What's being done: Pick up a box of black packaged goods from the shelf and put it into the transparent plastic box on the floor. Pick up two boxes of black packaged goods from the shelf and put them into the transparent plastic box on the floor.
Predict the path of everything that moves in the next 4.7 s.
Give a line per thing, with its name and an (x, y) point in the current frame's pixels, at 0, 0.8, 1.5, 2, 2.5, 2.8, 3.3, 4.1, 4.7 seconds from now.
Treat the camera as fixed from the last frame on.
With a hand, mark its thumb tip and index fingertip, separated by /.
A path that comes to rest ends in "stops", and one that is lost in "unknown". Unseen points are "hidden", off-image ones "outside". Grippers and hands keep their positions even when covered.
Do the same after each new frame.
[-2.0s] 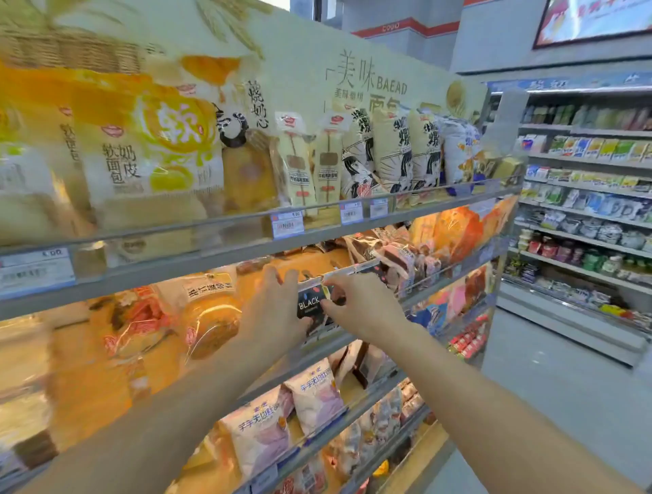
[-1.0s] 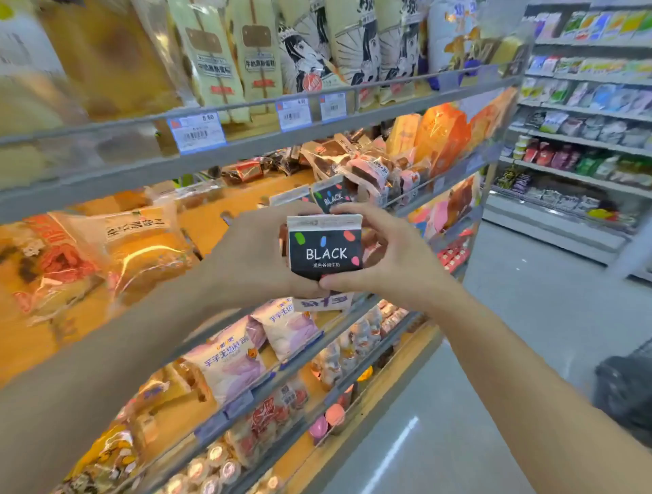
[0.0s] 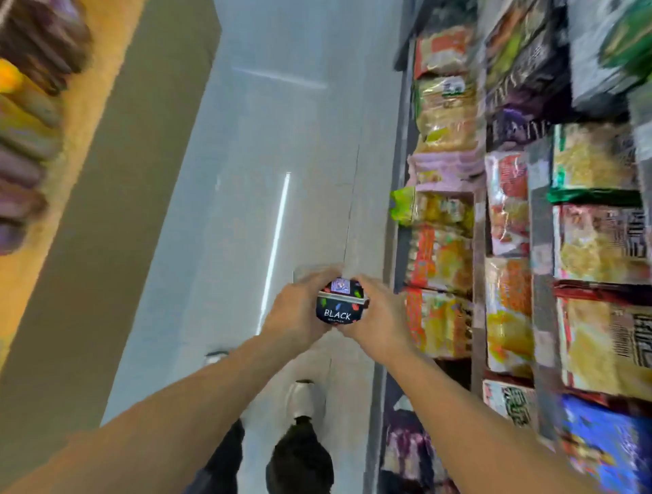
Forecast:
black carton with colorful spots: (341, 301) (310, 284) stops
left hand: (338, 324)/(344, 275) (298, 297)/(301, 269) (92, 144)/(87, 110) unknown
right hand: (334, 327)/(345, 287) (313, 291)/(311, 269) (105, 129)/(117, 105) unknown

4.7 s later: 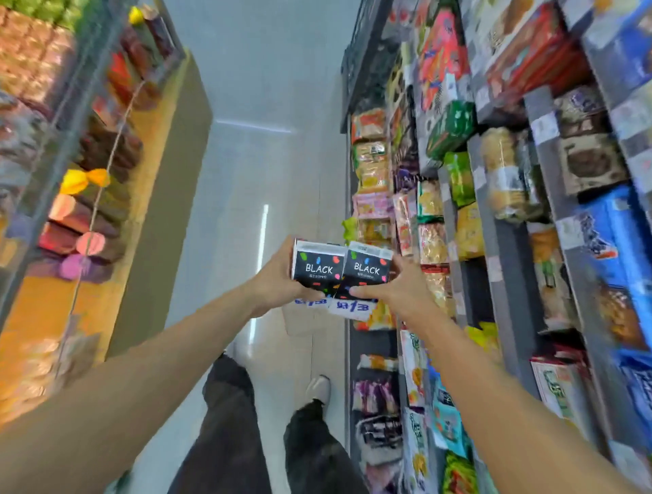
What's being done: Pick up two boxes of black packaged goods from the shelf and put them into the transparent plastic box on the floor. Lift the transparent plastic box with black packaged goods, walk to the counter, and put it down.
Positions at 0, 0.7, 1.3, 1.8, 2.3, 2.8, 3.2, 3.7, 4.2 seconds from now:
black carton with colorful spots: (290, 289) (290, 289) (290, 289) (290, 289) (290, 289) (287, 294) (274, 298) (270, 271) (269, 247)
black carton with colorful spots: (318, 272) (301, 311) (297, 307) (293, 308) (295, 305) (294, 309) (292, 311) (305, 276) (347, 277)
black carton with colorful spots: (364, 279) (326, 301) (315, 297) (312, 307) (313, 309) (312, 309) (307, 300) (314, 252) (368, 217)
transparent plastic box: (309, 318) (309, 318) (309, 318) (309, 318) (305, 302) (302, 308) (293, 306) (299, 267) (329, 253)
left hand: (315, 301)/(311, 257) (306, 326)/(295, 305) (299, 319)/(290, 300) (293, 320)/(289, 301) (301, 281)/(295, 278) (300, 278)/(294, 276) (277, 279)/(272, 280) (257, 249)/(253, 255) (241, 205)/(231, 221)
right hand: (353, 299)/(368, 262) (318, 309)/(333, 301) (307, 303)/(322, 299) (304, 312)/(317, 308) (307, 324)/(312, 335) (305, 331)/(310, 332) (318, 323)/(319, 320) (343, 270)/(343, 269) (427, 268)/(427, 259)

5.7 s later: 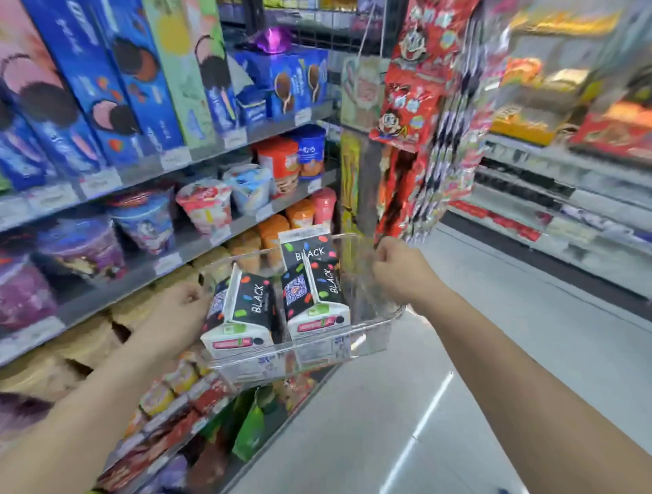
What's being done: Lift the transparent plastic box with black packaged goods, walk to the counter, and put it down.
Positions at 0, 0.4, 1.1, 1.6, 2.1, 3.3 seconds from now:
black carton with colorful spots: (242, 321) (402, 231) (551, 173) (517, 124) (469, 102) (410, 100)
black carton with colorful spots: (316, 309) (461, 242) (602, 175) (549, 122) (491, 101) (422, 98)
black carton with colorful spots: (309, 251) (466, 207) (602, 155) (543, 111) (486, 99) (428, 100)
transparent plastic box: (301, 314) (445, 246) (584, 182) (535, 130) (480, 111) (420, 104)
left hand: (218, 293)/(214, 311) (392, 198)/(377, 223) (536, 161)/(532, 164) (506, 116)/(503, 118) (457, 99)/(458, 98) (410, 90)/(409, 94)
right hand: (378, 262)/(382, 269) (520, 229)/(522, 236) (651, 172)/(651, 171) (573, 119)/(572, 121) (504, 101)/(510, 102) (436, 108)/(439, 106)

